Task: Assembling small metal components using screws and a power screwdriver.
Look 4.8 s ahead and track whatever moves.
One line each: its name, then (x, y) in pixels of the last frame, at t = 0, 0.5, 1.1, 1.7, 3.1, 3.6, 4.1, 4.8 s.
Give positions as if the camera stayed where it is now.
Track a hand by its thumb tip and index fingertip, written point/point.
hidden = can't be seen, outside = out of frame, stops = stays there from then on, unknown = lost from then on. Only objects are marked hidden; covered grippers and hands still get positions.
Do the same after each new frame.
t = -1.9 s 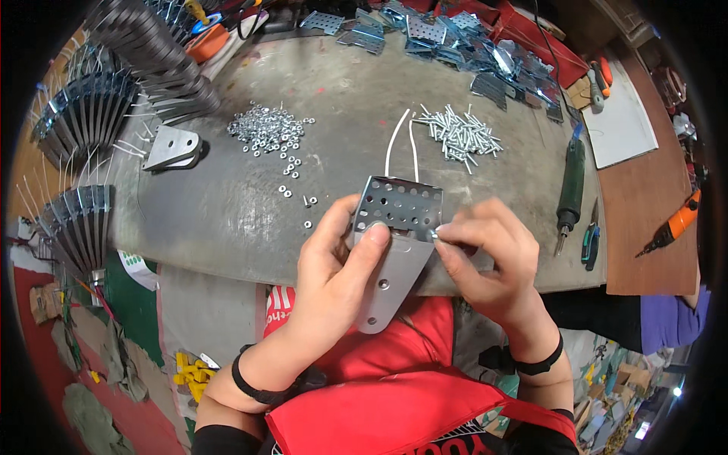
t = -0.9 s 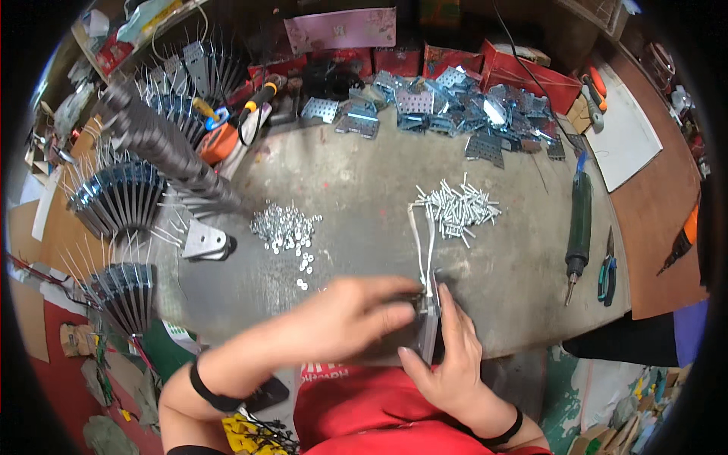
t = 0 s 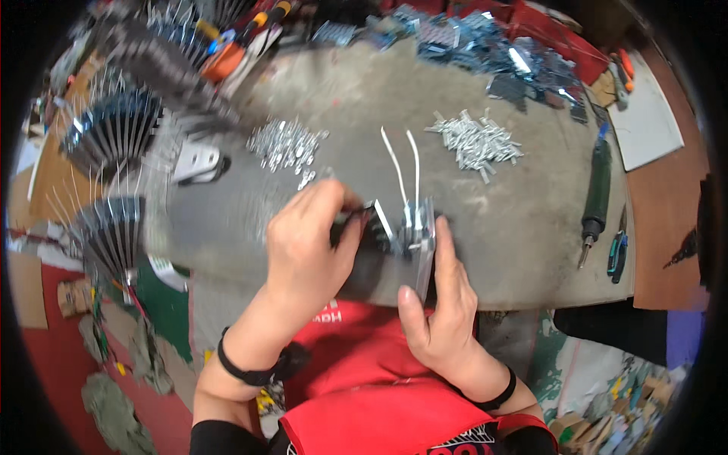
gray triangular plate with white wires and perforated bracket: (423, 256) (407, 258) (402, 271) (407, 272) (399, 271) (397, 271) (396, 272) (384, 275)
perforated metal bracket: (370, 225) (392, 223) (392, 227) (399, 228) (392, 230) (392, 227) (392, 230) (379, 233)
green power screwdriver: (596, 193) (596, 193) (596, 193) (615, 212) (528, 249) stops
left hand: (355, 218)/(350, 210) (374, 215)/(365, 200) (400, 287)/(386, 244) (408, 292)/(391, 245) (312, 249)/(317, 242) (377, 259)/(374, 249) (381, 262)/(379, 252) (386, 277)/(369, 247)
right hand: (404, 290)/(444, 225) (389, 295)/(427, 227) (448, 305)/(469, 231) (621, 215)/(605, 191) (586, 232)/(566, 209) (586, 231)/(565, 212) (587, 236)/(566, 215) (588, 236)/(567, 207)

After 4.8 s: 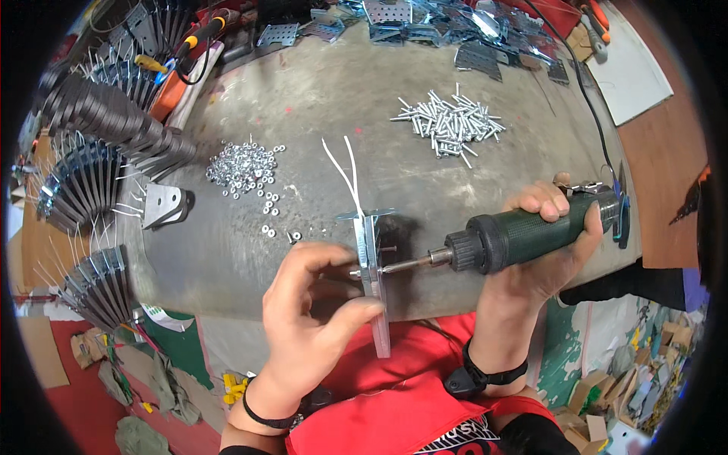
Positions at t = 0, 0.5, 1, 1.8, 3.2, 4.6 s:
gray triangular plate with white wires and perforated bracket: (373, 287) (371, 286) (439, 309) (374, 264) (372, 267) (221, 311)
perforated metal bracket: (359, 241) (352, 243) (413, 360) (381, 311) (376, 320) (206, 297)
green power screwdriver: (526, 233) (532, 234) (550, 227) (527, 238) (522, 241) hidden
left hand: (373, 292)/(348, 262) (375, 295)/(344, 250) (383, 340)/(386, 303) (310, 262)/(313, 253) (364, 294)/(358, 289) (213, 365)/(217, 290)
right hand: (596, 211)/(569, 180) (593, 210)/(563, 188) (605, 199)/(577, 176) (591, 210)/(565, 187) (600, 210)/(574, 192) outside

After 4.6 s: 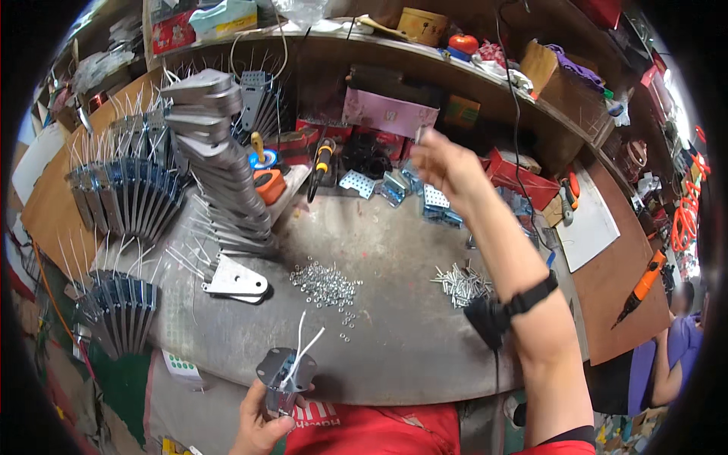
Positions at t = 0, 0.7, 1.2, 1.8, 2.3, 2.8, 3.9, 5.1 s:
gray triangular plate with white wires and perforated bracket: (284, 384) (92, 344) (89, 321) (86, 329) (90, 320) (94, 319) (143, 229) (159, 194)
fanned stack of assembled plates: (119, 309) (119, 309) (119, 309) (119, 309) (119, 309) (120, 309) (161, 226) (177, 192)
gray triangular plate with white wires: (237, 278) (237, 278) (237, 278) (237, 278) (237, 278) (235, 276) (232, 297) (231, 296)
gray triangular plate with white wires: (238, 293) (238, 293) (238, 293) (238, 293) (238, 293) (235, 289) (234, 312) (231, 311)
left hand: (291, 422)/(281, 368) (142, 365)/(82, 344) (115, 328)/(71, 305) (118, 334)/(67, 313) (96, 342)/(73, 319) (99, 343)/(111, 321) (133, 250)/(152, 245) (147, 208)/(160, 210)
right hand: (424, 152)/(419, 165) (447, 296)/(443, 288) (415, 363)/(403, 346) (303, 338)/(292, 318) (276, 322)/(266, 302) (255, 294)/(245, 254) (256, 312)/(229, 272) (254, 312)/(232, 276)

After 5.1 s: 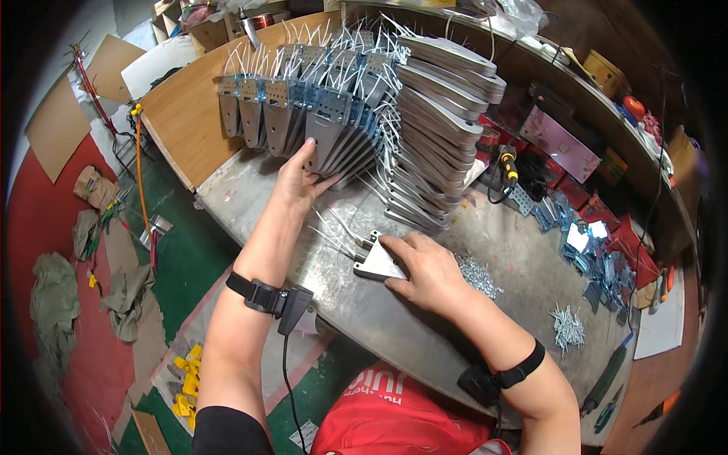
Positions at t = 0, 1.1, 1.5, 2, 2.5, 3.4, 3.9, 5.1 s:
fanned stack of assembled plates: (345, 136) (306, 129) stops
gray triangular plate with white wires: (381, 259) (485, 381) (507, 383) (500, 392) (503, 395) (489, 393) (496, 393) (516, 401)
gray triangular plate with white wires: (374, 273) (395, 268) stops
perforated metal bracket: hidden (591, 293) (545, 359) (511, 364) (510, 372) (499, 356) (509, 355) (531, 365)
perforated metal bracket: hidden hidden (552, 337) (510, 358) stops
small silver screw: hidden hidden hidden hidden hidden (525, 361) (527, 371) (539, 384)
left hand: (311, 140)/(319, 146) (494, 377)/(488, 356) (515, 385)/(507, 340) (513, 365)/(506, 343) (511, 379)/(511, 346) (501, 369)/(488, 319) (507, 363)/(493, 316) (525, 378)/(521, 357)
right hand: (394, 281)/(388, 240) (596, 300)/(601, 292) (563, 358)/(569, 352) (581, 296)/(584, 290) (561, 360)/(559, 352) (523, 372)/(534, 368) (529, 374)/(542, 370) (558, 358)/(565, 353)

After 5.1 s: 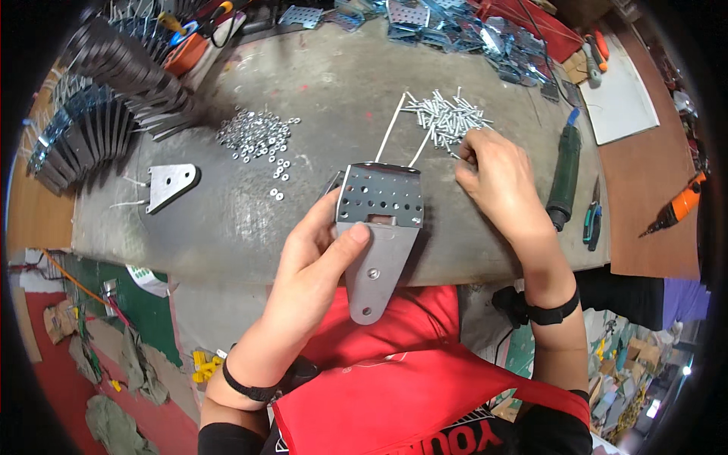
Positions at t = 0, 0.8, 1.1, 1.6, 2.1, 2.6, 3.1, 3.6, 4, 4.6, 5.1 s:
green power screwdriver: (564, 176) (564, 176) (564, 176) (564, 176) (564, 176) (564, 176) (561, 175) (528, 197) (495, 200) stops
gray triangular plate with white wires: (377, 264) (401, 289) (420, 253) (414, 235) (387, 237) (377, 247) (363, 261) (369, 250) (370, 255) (382, 249) (375, 249)
perforated metal bracket: (381, 196) (407, 209) (422, 203) (422, 187) (395, 185) (379, 193) (361, 207) (367, 194) (372, 200) (386, 198) (379, 198)
perforated metal bracket: (334, 184) (334, 184) (334, 184) (340, 219) (355, 193) (361, 197) (352, 208) (357, 197) (360, 201) (367, 198) (360, 199)
small silver screw: (455, 157) (386, 234) hidden hidden hidden hidden hidden hidden hidden hidden hidden
left hand: (367, 223)/(367, 188) (400, 260)/(389, 204) (391, 267)/(400, 203) (308, 211)/(337, 183) (330, 183)/(326, 173) (375, 259)/(361, 217) (370, 265)/(353, 227) (371, 259)/(352, 215) (374, 264)/(354, 219) (268, 209)/(270, 197) (334, 234)/(332, 224)
right hand: (466, 163)/(473, 155) (407, 247)/(404, 232) (402, 289)/(427, 213) (396, 265)/(434, 197) (370, 268)/(401, 195) (354, 289)/(393, 204) (557, 183)/(580, 154) (577, 169)/(552, 146) (548, 178)/(527, 169) stops

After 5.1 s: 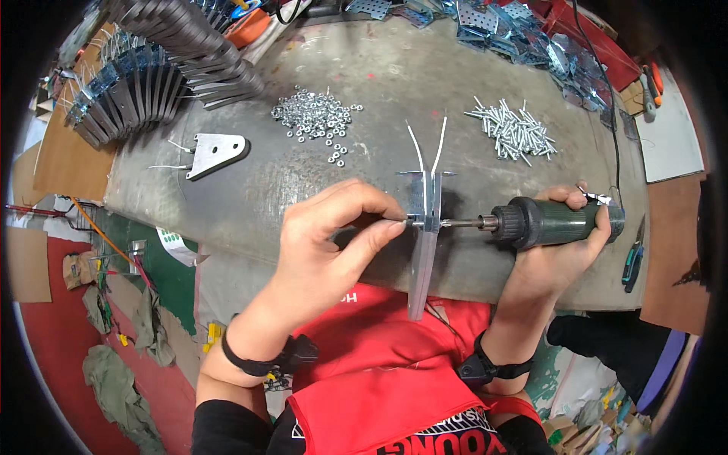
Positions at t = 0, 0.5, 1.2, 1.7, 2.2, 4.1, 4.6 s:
green power screwdriver: (552, 222) (551, 223) (551, 233) (546, 226) (568, 229) (540, 234) (571, 229)
gray triangular plate with white wires: (424, 253) (425, 255) (416, 257) (405, 266) (466, 275) (408, 215) (416, 213)
perforated metal bracket: (437, 200) (434, 204) (425, 206) (408, 208) (486, 307) (415, 271) (426, 270)
perforated metal bracket: (416, 198) (416, 201) (412, 206) (386, 209) (437, 325) (402, 273) (411, 271)
small silver nut: (407, 222) (418, 227) (411, 231) (385, 236) hidden hidden hidden
left hand: (386, 229)/(387, 218) (404, 232)/(406, 224) (402, 241)/(398, 234) (410, 258)/(390, 209) (415, 296)/(435, 252) (390, 245)/(388, 238) (373, 245)/(387, 225)
right hand: (602, 205)/(584, 190) (603, 204)/(586, 193) (613, 220)/(597, 199) (604, 213)/(582, 194) (616, 210)/(594, 188) (610, 214)/(588, 198) (611, 207)/(588, 186)

